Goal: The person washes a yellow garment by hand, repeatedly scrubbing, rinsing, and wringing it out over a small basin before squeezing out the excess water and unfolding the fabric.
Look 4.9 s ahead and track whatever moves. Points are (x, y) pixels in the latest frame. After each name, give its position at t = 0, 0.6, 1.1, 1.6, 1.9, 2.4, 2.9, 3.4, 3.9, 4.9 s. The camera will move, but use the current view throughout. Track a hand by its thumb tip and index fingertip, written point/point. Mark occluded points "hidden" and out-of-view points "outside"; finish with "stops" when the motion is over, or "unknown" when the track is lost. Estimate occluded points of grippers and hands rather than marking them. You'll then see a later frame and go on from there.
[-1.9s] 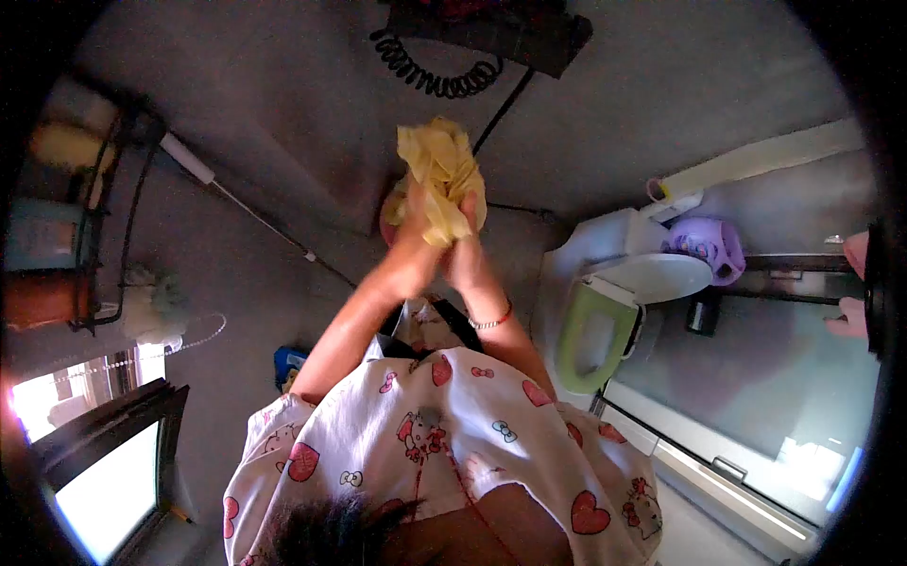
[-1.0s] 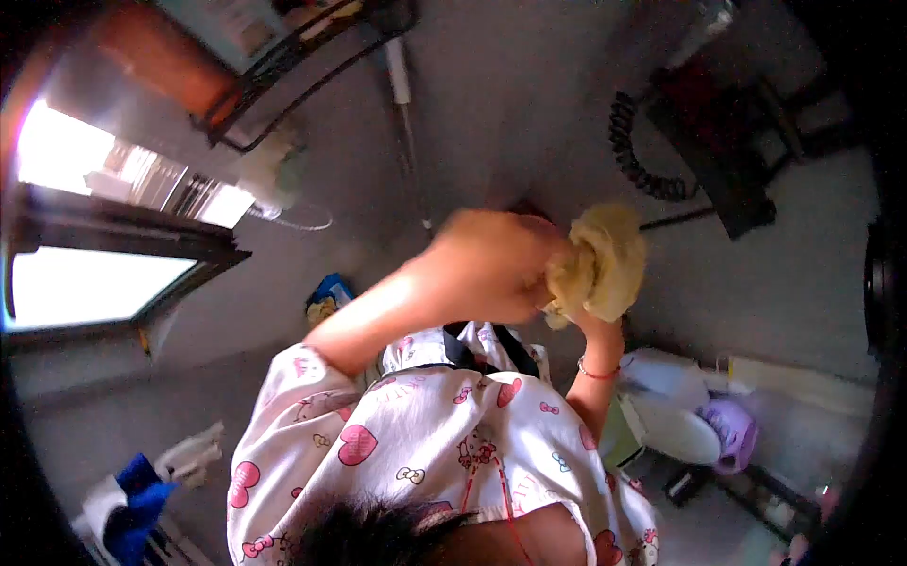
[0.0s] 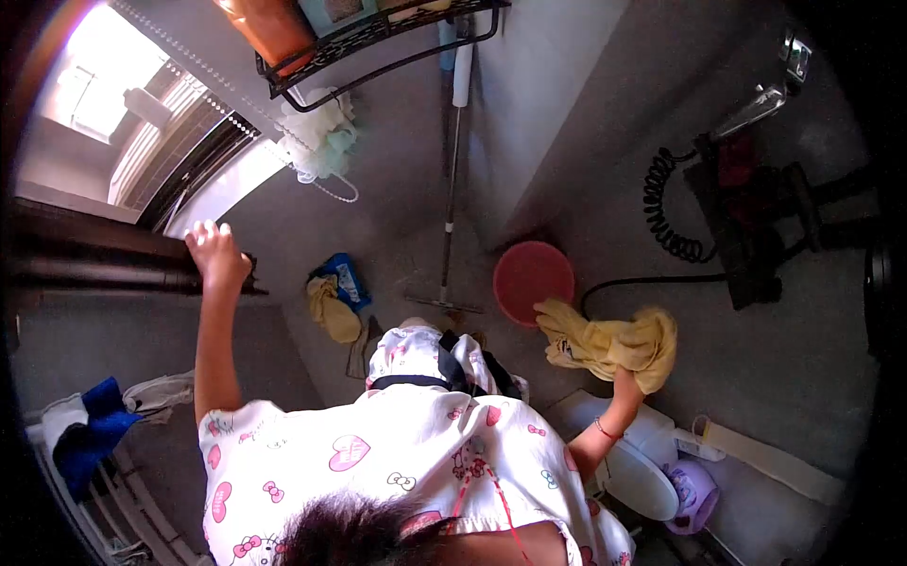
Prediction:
yellow Hello Kitty garment: (616, 347) (588, 302) (631, 290) (595, 333) (584, 342) (587, 328) (594, 329) (594, 303) (642, 280) (632, 283)
dark-framed window sash: (116, 258) (108, 301) (201, 277) stops
left hand: (232, 256)/(221, 231) (274, 304)/(254, 304) (554, 302)/(567, 271) (511, 258)/(520, 262) (515, 293)/(528, 280) (569, 311)/(615, 301) (546, 314)/(579, 285) (562, 243)/(581, 237) (650, 296)/(658, 277) (632, 294)/(633, 280)
right hand: (625, 337)/(661, 322) (597, 305)/(619, 282) (688, 334)/(689, 290) (693, 398)/(696, 373) (688, 423)/(689, 403) (566, 341)/(592, 324) (631, 355)/(624, 316) (631, 338)/(623, 320) (635, 298)/(629, 282) (643, 274)/(638, 266)

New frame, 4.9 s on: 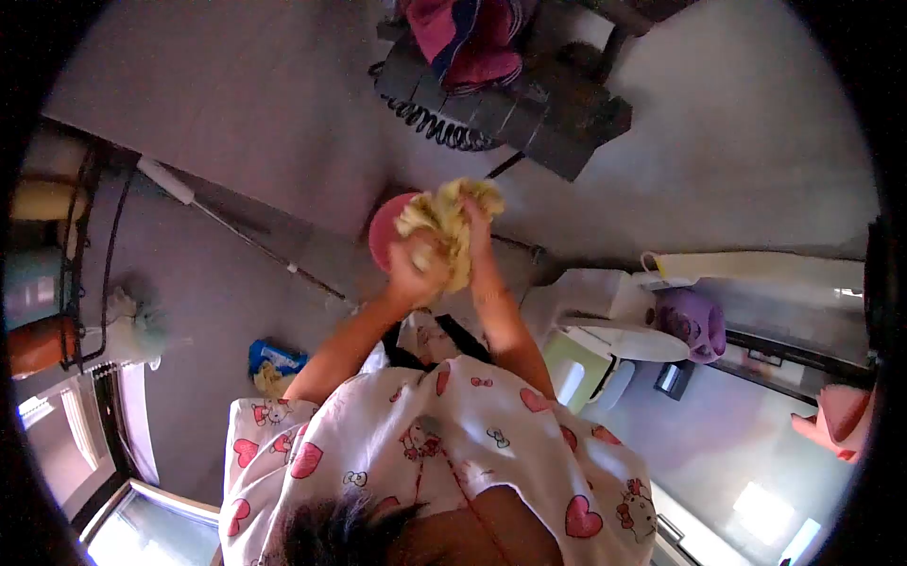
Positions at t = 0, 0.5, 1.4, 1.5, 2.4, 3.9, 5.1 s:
yellow Hello Kitty garment: (448, 224) (443, 218) (404, 252) (408, 238) (417, 211) (418, 221) (411, 247)
left hand: (445, 247)/(437, 231) (464, 246)/(460, 244) (362, 178)/(354, 185) (336, 171)/(332, 179) (377, 171)/(398, 140) (371, 219)/(368, 176) (394, 182)/(413, 174)
right hand: (461, 197)/(452, 191) (476, 190)/(447, 188) (439, 224)/(414, 219) (451, 219)/(423, 213) (436, 237)/(449, 204) (464, 232)/(476, 212) (424, 302)/(425, 241)

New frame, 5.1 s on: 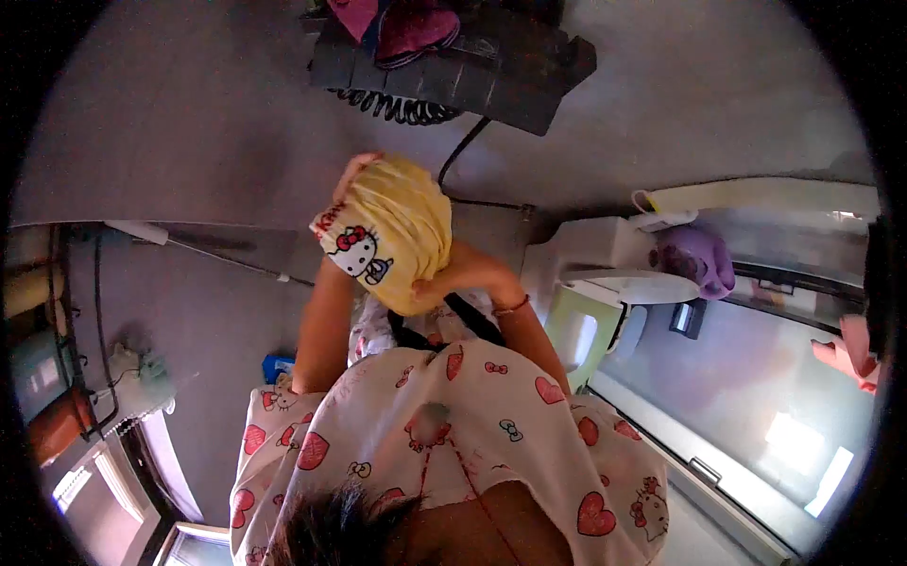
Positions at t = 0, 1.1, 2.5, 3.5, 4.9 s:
yellow Hello Kitty garment: (394, 233) (475, 222) (442, 214) (434, 203) (419, 208)
left hand: (363, 170)/(381, 158) (387, 218)/(431, 200) (386, 210)/(358, 166) (378, 161)/(371, 135) (423, 192)/(412, 194)
right hand: (419, 287)/(407, 224) (491, 249)/(492, 211) (488, 214)/(477, 193) (485, 234)/(480, 208) (430, 190)/(426, 188)

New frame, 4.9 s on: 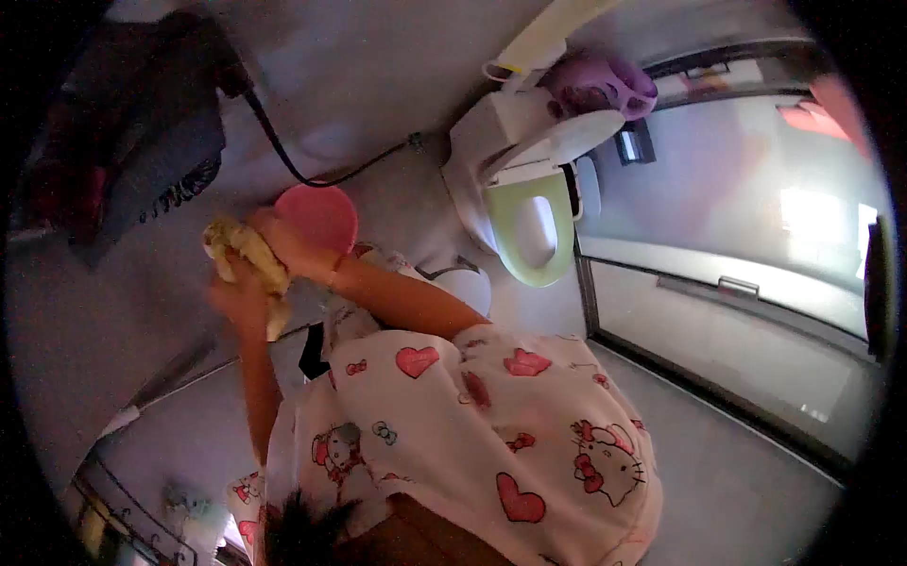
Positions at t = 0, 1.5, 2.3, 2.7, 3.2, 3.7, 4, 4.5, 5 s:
yellow Hello Kitty garment: (249, 262) (243, 262) (204, 279) (233, 265) (257, 264) (224, 287) (217, 309) (201, 312) (270, 310)
left hand: (235, 252)/(237, 254) (204, 231)/(213, 231) (218, 261)/(216, 267) (271, 249)/(256, 243) (214, 261)/(221, 267) (150, 320)/(165, 310) (139, 338)/(155, 344) (113, 439)/(110, 395) (155, 462)/(147, 438)
right hand: (246, 239)/(246, 237) (239, 221)/(233, 243) (212, 221)/(196, 247) (230, 225)/(216, 242) (241, 229)/(231, 248) (265, 192)/(254, 205) (258, 242)/(258, 227) (320, 203)/(317, 185) (335, 265)/(318, 245)

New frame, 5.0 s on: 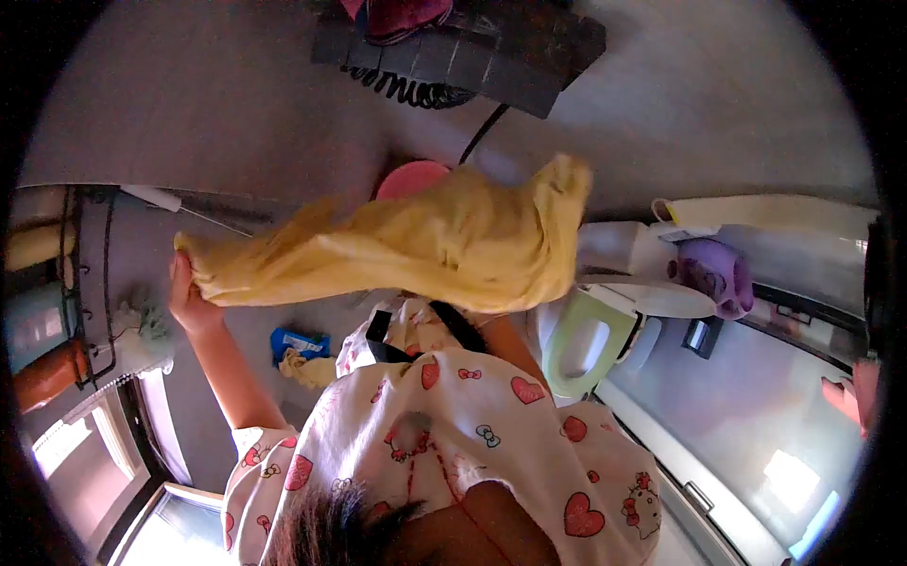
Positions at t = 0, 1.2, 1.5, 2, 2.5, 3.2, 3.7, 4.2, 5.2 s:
yellow Hello Kitty garment: (418, 248) (461, 273) (453, 271) (447, 266) (430, 218) (479, 208) (465, 196) (434, 193) (453, 226)
left hand: (174, 263)/(187, 236) (358, 175)/(368, 187) (429, 221)/(444, 217) (398, 209)/(403, 196) (251, 189)/(274, 157) (482, 277)/(492, 230) (484, 237)/(472, 194) (433, 202)/(433, 149) (365, 188)/(380, 193)

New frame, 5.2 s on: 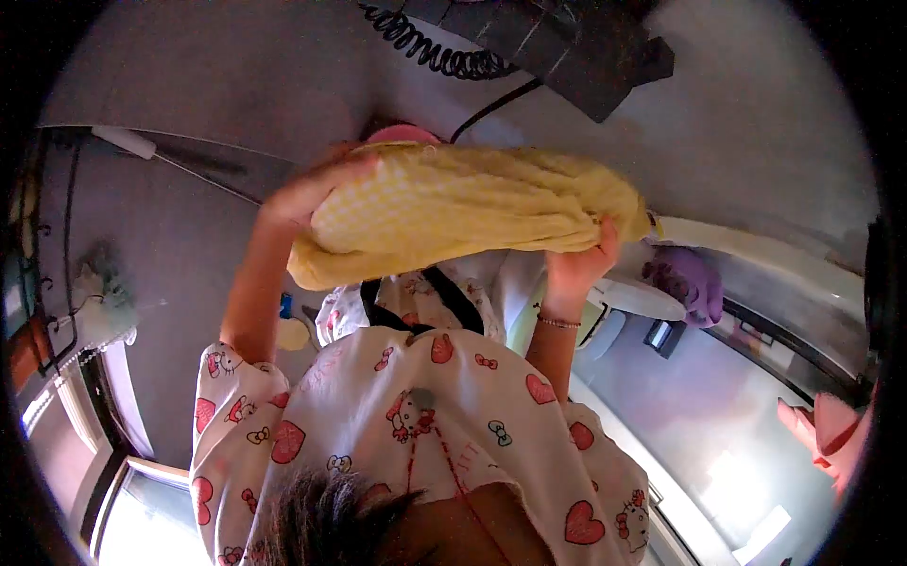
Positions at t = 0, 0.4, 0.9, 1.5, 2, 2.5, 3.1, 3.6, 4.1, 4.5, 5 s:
yellow Hello Kitty garment: (461, 209) (389, 234) (447, 213) (430, 206) (431, 203) (493, 198) (475, 193) (407, 195) (444, 174) (441, 155) (421, 127)
left hand: (371, 157)/(382, 162) (424, 227)/(440, 193) (383, 230)/(396, 189) (306, 146)/(338, 134) (337, 195)/(341, 148) (507, 227)/(517, 189) (488, 195)/(469, 190) (415, 147)/(395, 161) (464, 111)/(444, 128) (428, 0)/(461, 76) (397, 87)/(383, 69)
right hand: (612, 219)/(596, 188) (467, 246)/(488, 204) (510, 237)/(524, 209) (547, 240)/(560, 218) (518, 225)/(516, 201) (521, 207)/(492, 184) (492, 177)/(455, 164) (424, 148)/(396, 143) (443, 158)/(437, 125) (464, 152)/(460, 108) (417, 107)/(412, 85)

